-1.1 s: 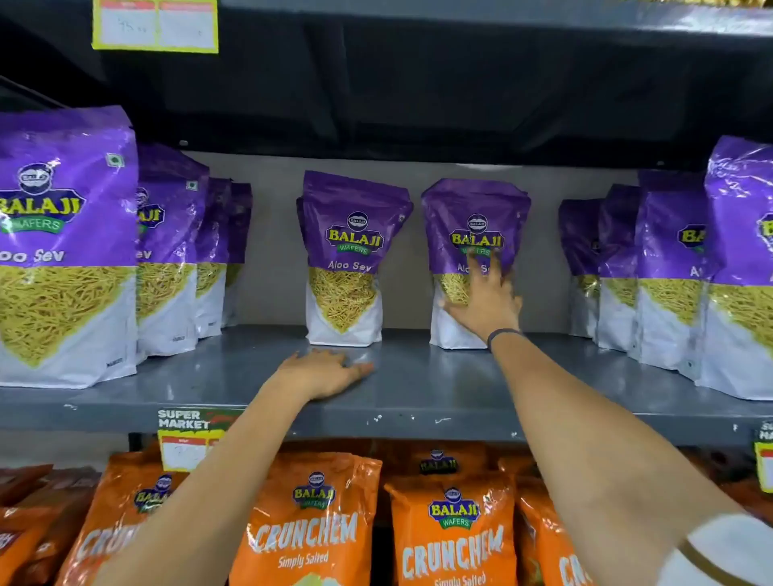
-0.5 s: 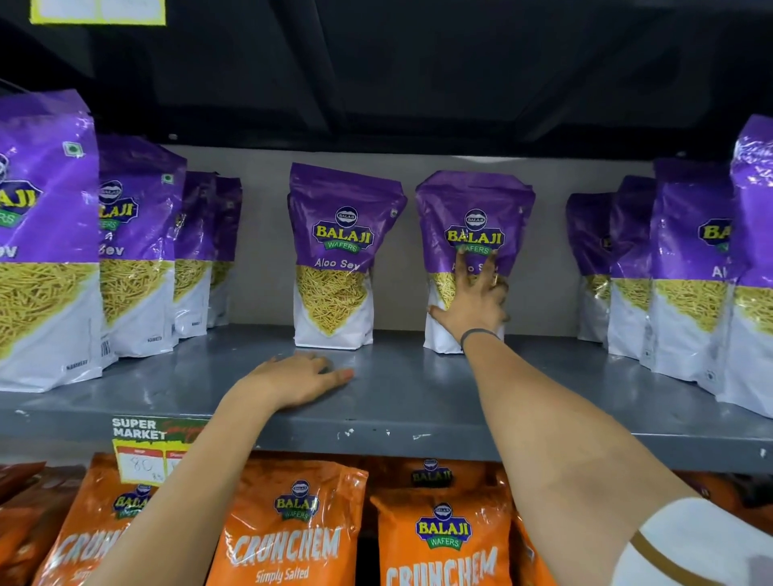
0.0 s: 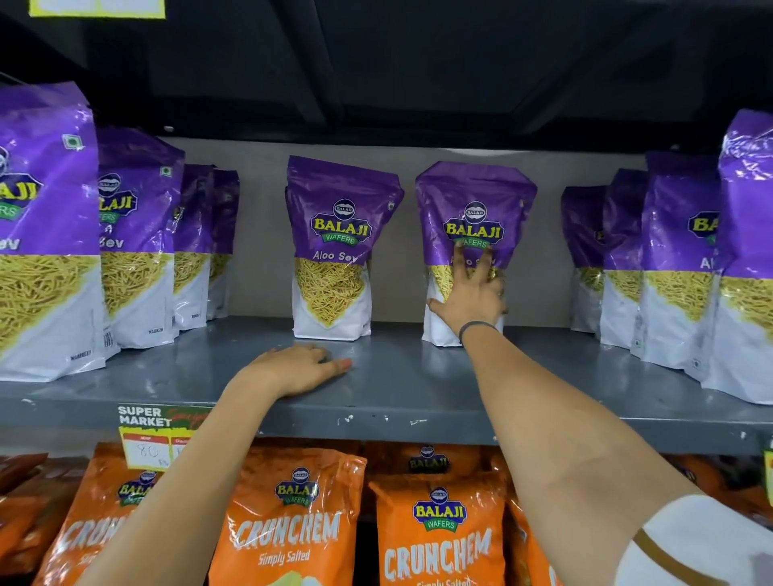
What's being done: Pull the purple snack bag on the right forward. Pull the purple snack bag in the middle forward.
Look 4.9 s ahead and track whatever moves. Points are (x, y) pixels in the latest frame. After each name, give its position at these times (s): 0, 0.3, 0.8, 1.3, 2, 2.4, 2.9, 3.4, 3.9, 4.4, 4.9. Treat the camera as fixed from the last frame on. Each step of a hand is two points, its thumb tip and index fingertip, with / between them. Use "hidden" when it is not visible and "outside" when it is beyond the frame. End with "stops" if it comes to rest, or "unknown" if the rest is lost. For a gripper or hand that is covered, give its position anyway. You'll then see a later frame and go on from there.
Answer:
purple Aloo Sev snack bag: (471, 254) (476, 254) (482, 253) (493, 253) (518, 252) (527, 251) (526, 251) (528, 251) (529, 251) (522, 255) (522, 255)
purple Aloo Sev snack bag: (337, 249) (337, 249) (337, 249) (337, 249) (337, 249) (337, 249) (337, 249) (337, 249) (337, 249) (337, 250) (352, 250)
left hand: (350, 359)/(332, 352) (350, 358)/(331, 354) (348, 358)/(328, 354) (347, 356)/(330, 356) (349, 359)/(331, 355) (348, 359)/(329, 353) (348, 357)/(331, 361) (346, 358)/(332, 356) (324, 347)/(311, 343) (229, 346)/(239, 346) (237, 351)/(243, 353)
right hand: (428, 303)/(459, 246) (432, 307)/(463, 247) (436, 309)/(472, 245) (444, 313)/(483, 244) (459, 320)/(506, 240) (466, 321)/(516, 239) (467, 336)/(530, 278) (477, 337)/(531, 282) (458, 303)/(499, 254) (288, 257)/(325, 213) (295, 300)/(317, 239)

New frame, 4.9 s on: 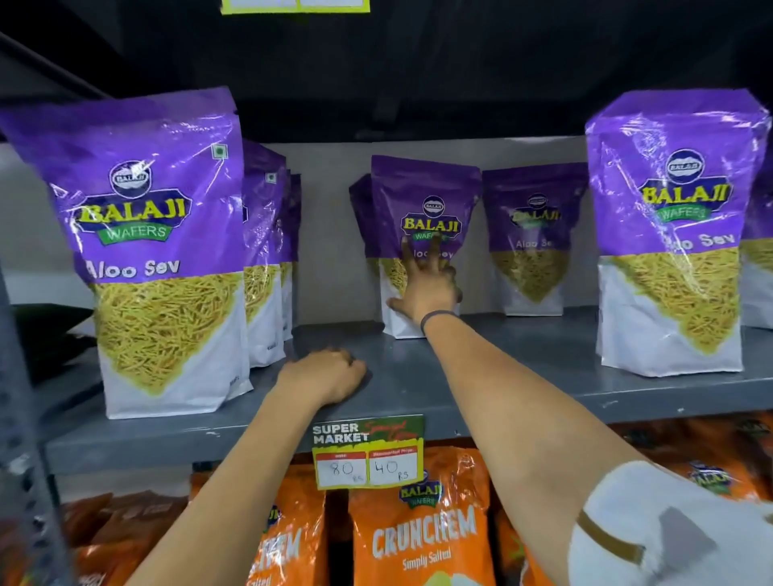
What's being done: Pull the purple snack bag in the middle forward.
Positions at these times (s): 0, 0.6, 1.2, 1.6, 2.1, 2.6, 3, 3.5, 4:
purple Aloo Sev snack bag: (424, 246) (430, 246) (446, 245) (458, 243) (471, 241) (474, 241) (472, 242) (463, 243) (459, 244)
right hand: (389, 301)/(408, 237) (394, 304)/(410, 240) (402, 315)/(423, 237) (407, 322)/(431, 235) (413, 332)/(438, 231) (413, 339)/(446, 229) (439, 360)/(464, 279) (421, 350)/(446, 279) (418, 348)/(442, 281)

